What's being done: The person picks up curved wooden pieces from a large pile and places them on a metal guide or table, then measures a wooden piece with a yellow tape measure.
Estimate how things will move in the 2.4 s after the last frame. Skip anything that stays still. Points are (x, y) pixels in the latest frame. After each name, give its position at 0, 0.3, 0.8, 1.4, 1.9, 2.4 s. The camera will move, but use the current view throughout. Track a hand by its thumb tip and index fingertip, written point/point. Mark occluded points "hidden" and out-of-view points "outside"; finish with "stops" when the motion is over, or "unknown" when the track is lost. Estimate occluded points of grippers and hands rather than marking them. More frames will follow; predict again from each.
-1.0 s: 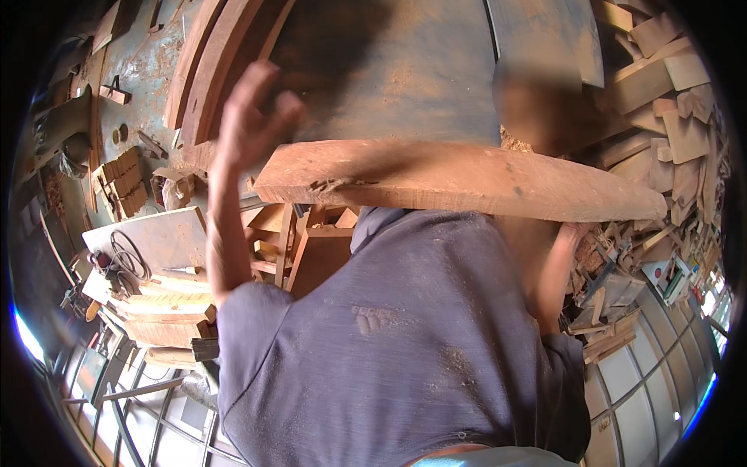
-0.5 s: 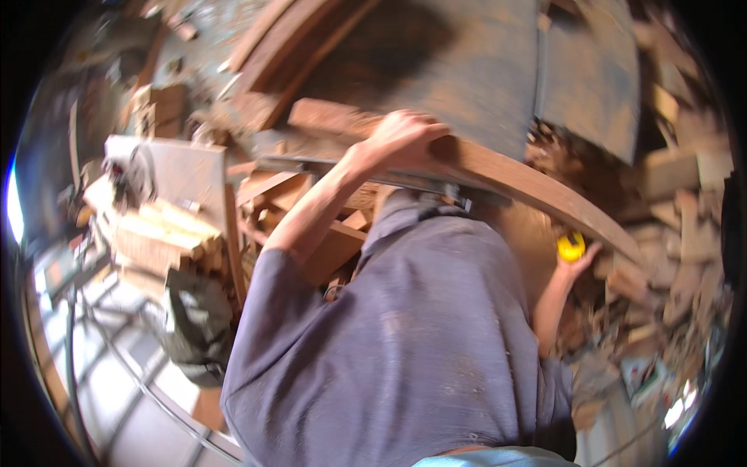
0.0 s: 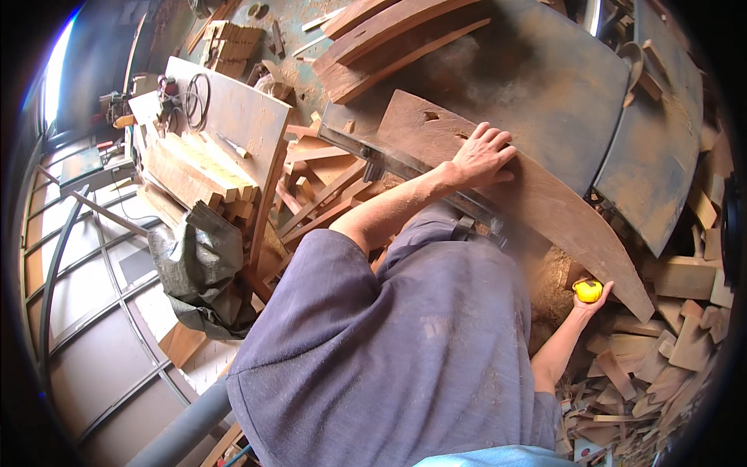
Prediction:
curved brown wooden plank: (525, 187) (514, 204) (489, 200) (491, 199) (488, 197) (492, 204)
yellow tape measure: (588, 291) (589, 305) (592, 314) (584, 310) (588, 314) (593, 314)
left hand: (508, 177)/(510, 153) (487, 198)/(497, 168) (473, 195)/(488, 177) (471, 188)/(472, 172) (471, 191)/(482, 175) (471, 189)/(476, 171)
right hand: (612, 283)/(603, 272) (608, 292)/(597, 284) (608, 301)/(598, 294) (603, 297)/(593, 290) (604, 299)/(595, 295) (606, 302)/(597, 300)

